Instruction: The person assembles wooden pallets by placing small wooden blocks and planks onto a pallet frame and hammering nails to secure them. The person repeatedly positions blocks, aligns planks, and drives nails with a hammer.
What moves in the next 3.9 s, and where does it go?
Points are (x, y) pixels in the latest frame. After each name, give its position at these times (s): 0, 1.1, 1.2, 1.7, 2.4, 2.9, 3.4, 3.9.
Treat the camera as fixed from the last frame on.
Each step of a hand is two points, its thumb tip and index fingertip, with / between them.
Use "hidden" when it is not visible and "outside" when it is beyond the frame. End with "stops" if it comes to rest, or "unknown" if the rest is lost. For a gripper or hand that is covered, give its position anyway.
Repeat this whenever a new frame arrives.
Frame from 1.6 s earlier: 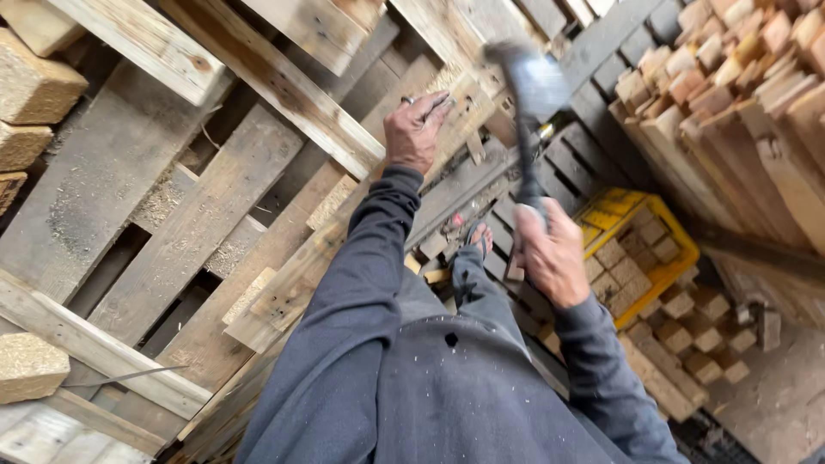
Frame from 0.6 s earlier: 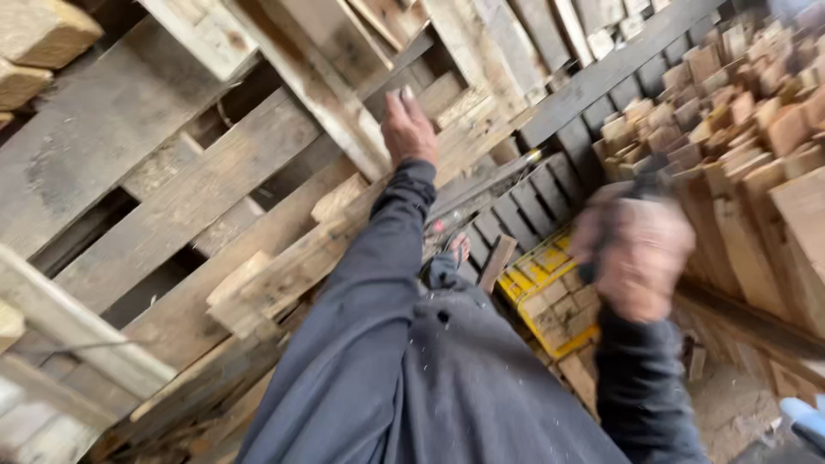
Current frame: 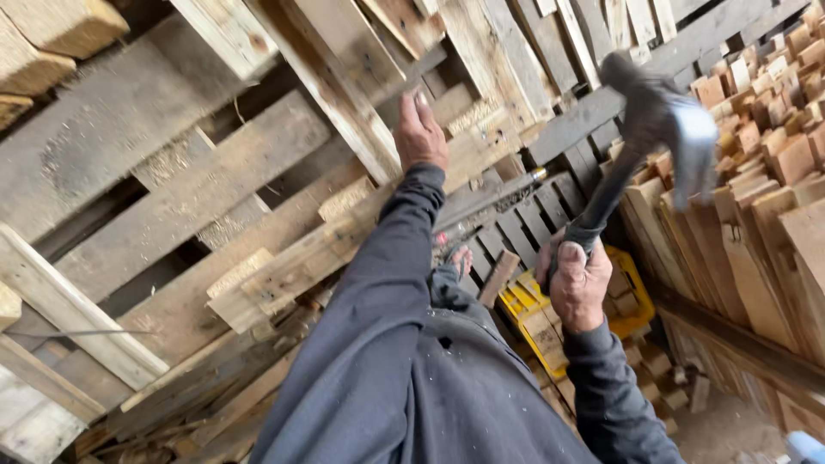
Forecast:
claw hammer with black grip: (616, 180) (476, 184) (437, 155) (396, 130) stops
long pale wooden plank: (361, 222) (361, 222) (361, 222) (385, 206) (383, 210) (386, 208) (394, 196) (380, 200)
left hand: (421, 98)/(420, 90) (377, 80)/(397, 84) (340, 119)/(356, 115) (368, 265)/(330, 209) (357, 254)/(324, 208) (357, 254)/(318, 210) (374, 247)/(335, 197) (287, 230)/(294, 227)
right hand: (568, 244)/(558, 249) (465, 227)/(479, 239) (444, 208)/(468, 207) (417, 234)/(432, 217) (343, 243)/(399, 210) (340, 241)/(403, 227) (362, 229)/(407, 212) (406, 241)/(419, 216)

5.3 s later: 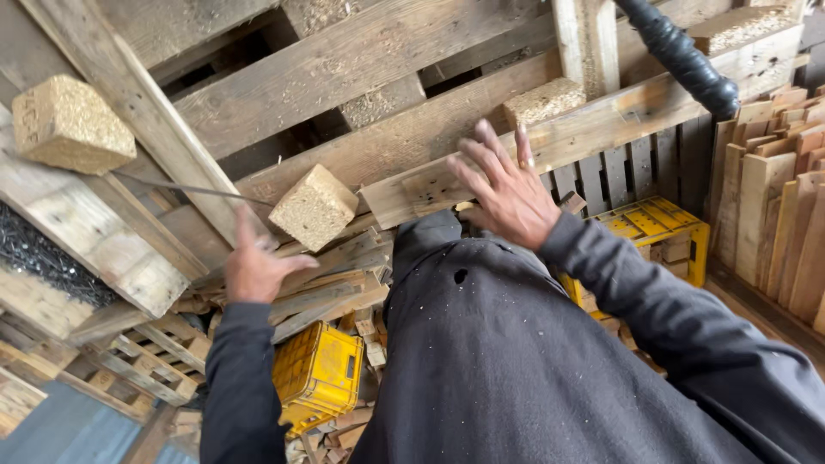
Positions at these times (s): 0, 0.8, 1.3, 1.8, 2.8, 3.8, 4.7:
claw hammer with black grip: (651, 26) (651, 26) (651, 26) (651, 26) (651, 26) (626, 237) (610, 208)
handful of nails: hidden hidden hidden hidden (492, 133) (543, 198) (548, 104)
long pale wooden plank: (593, 126) (573, 119) (587, 110) (579, 116) (595, 126) stops
chipboard block: (543, 102) (543, 102) (528, 102) (527, 103) (582, 115) stops
left hand: (311, 252)/(240, 197) (515, 158)/(502, 101) (519, 159)/(509, 101) (524, 164)/(512, 105) (493, 92)/(509, 100) (538, 177)/(528, 184) (571, 105)/(569, 105)
right hand: (474, 215)/(459, 166) (538, 170)/(572, 122) (528, 155)/(523, 101) (538, 146)/(530, 101) (648, 167)/(661, 142) (598, 278)/(599, 280) (586, 253)/(580, 249)

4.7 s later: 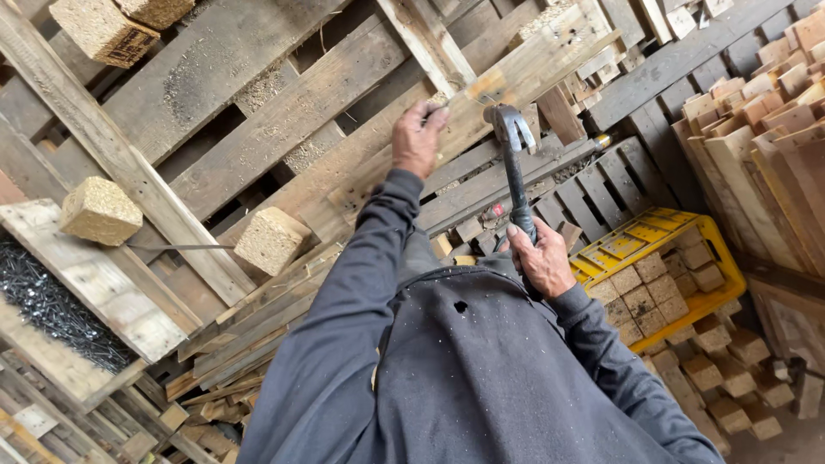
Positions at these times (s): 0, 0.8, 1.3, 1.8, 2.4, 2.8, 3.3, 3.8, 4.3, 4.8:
claw hammer with black grip: (516, 184) (494, 178) (499, 156) (519, 154) (501, 173) (497, 174) (492, 176) (484, 191) (470, 172) (474, 176)
handful of nails: (428, 116) (454, 137) (417, 120) (420, 116) (417, 116) (412, 124) (413, 143) (426, 137) (432, 130) hidden
left hand: (445, 112)/(446, 113) (468, 134)/(465, 127) (422, 107)/(424, 106) (423, 103)/(424, 104) (419, 94)/(419, 99) (396, 110)/(409, 100) (400, 120)/(408, 123) (441, 131)/(436, 125) (449, 124)/(442, 119) (403, 113)/(398, 146)
right hand: (511, 230)/(510, 231) (502, 225)/(501, 237) (517, 200)/(513, 206) (531, 192)/(526, 203) (517, 210)/(522, 224) (502, 207)/(507, 221) (493, 209)/(495, 225) (485, 230)/(486, 241) (489, 210)/(497, 223) (492, 207)/(509, 214)

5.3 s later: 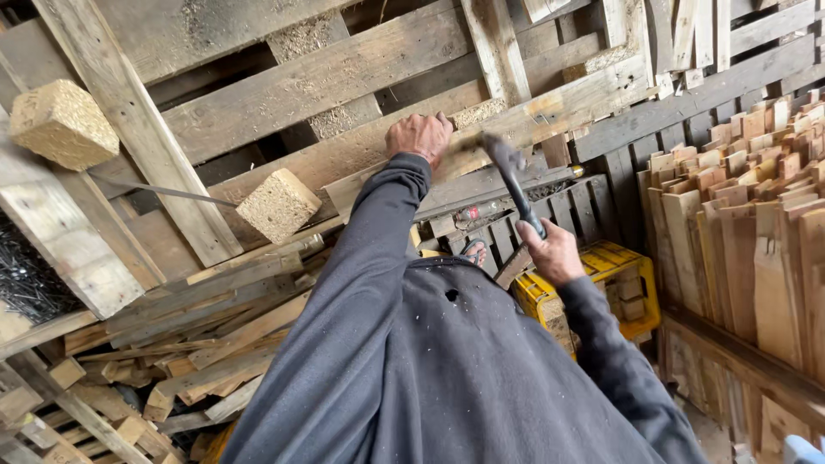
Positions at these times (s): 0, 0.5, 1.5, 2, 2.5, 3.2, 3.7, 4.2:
claw hammer with black grip: (518, 196) (526, 190) (484, 120) (486, 62) stops
long pale wooden plank: (503, 131) (503, 131) (503, 131) (503, 131) (491, 125) (482, 117) (473, 125) (473, 130)
chipboard block: (278, 205) (278, 205) (278, 205) (278, 205) (322, 187) (340, 152) stops
left hand: (439, 111)/(426, 144) (442, 104)/(429, 137) (417, 112)/(406, 120) (297, 243)/(228, 193) (350, 213)/(304, 162) (332, 182)/(323, 176) (336, 193)/(322, 185) (339, 194)/(329, 187)
right hand: (515, 220)/(526, 231) (525, 203)/(529, 213) (501, 168)/(508, 182) (444, 163)/(450, 174) (420, 165)/(414, 170) (370, 198)/(381, 157) (362, 198)/(354, 137) (366, 202)/(360, 146)

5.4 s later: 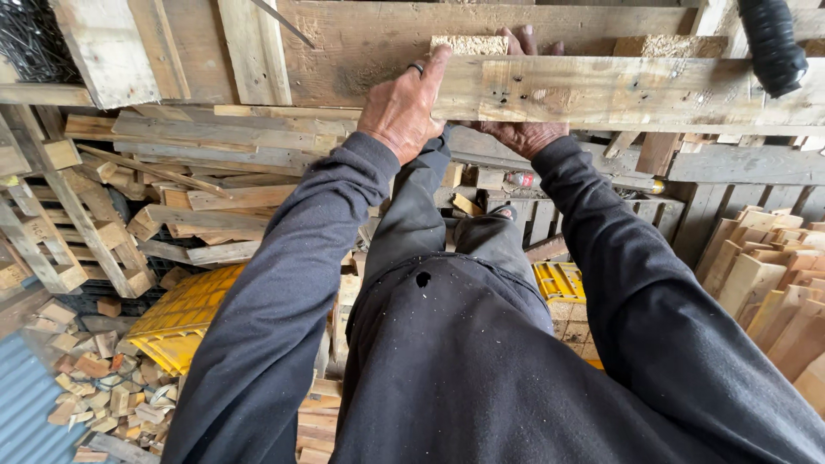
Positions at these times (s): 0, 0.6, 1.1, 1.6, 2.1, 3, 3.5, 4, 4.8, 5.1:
claw hammer with black grip: (766, 23) (766, 23) outside outside (499, 42) (568, 152) (549, 166) (535, 176) (567, 169) (643, 163)
handful of nails: hidden (380, 153) (427, 139) (476, 125) (467, 129) (446, 139) (434, 127) (456, 68) (479, 83) (468, 73)
long pale wooden plank: (644, 93) (681, 82) stops
left hand: (437, 122)/(442, 45) (357, 124)/(374, 124) (425, 108)/(435, 106) (491, 107)/(500, 125) (491, 97)/(499, 98) (431, 108)/(445, 100) (417, 100)/(433, 97) (487, 53)/(483, 54) (502, 76)/(500, 66) (485, 50)/(487, 37)
right hand: (465, 120)/(483, 59) (558, 195)/(561, 145) (778, 41)/(801, 18) (676, 41)/outside (597, 65)/(591, 18) (567, 228)/(574, 204) (550, 221)/(568, 202) (525, 232)/(532, 223) (545, 226)/(551, 229) (603, 243)/(590, 233)

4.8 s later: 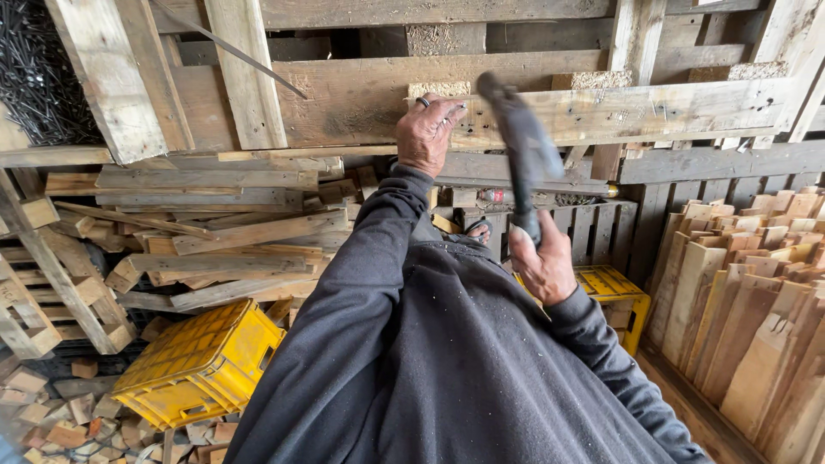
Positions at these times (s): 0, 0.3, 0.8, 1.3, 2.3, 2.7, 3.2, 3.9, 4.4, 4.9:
claw hammer with black grip: (521, 180) (572, 171) (650, 151) (686, 94) (532, 146) (517, 160) (521, 174) (527, 174) (496, 93) (484, 74)
handful of nails: (445, 119) (435, 112) hidden hidden hidden (386, 127) (376, 123) (372, 109) hidden hidden
left hand: (462, 111)/(460, 104) (447, 94)/(448, 84) (395, 50)/(398, 59) (387, 44)/(389, 51) (377, 61)/(374, 57) (368, 103)/(376, 105) (353, 113)/(368, 110) (378, 96)/(386, 99) (394, 78)/(396, 84) (394, 75)/(392, 83)
right hand: (510, 227)/(516, 230) (554, 233)/(544, 228) (613, 229)/(588, 204) (629, 183)/(609, 198) (534, 201)/(533, 211) (519, 199)/(523, 205) (515, 206)/(518, 210) (529, 205)/(526, 221) (515, 103)/(519, 138) (501, 93)/(507, 126)

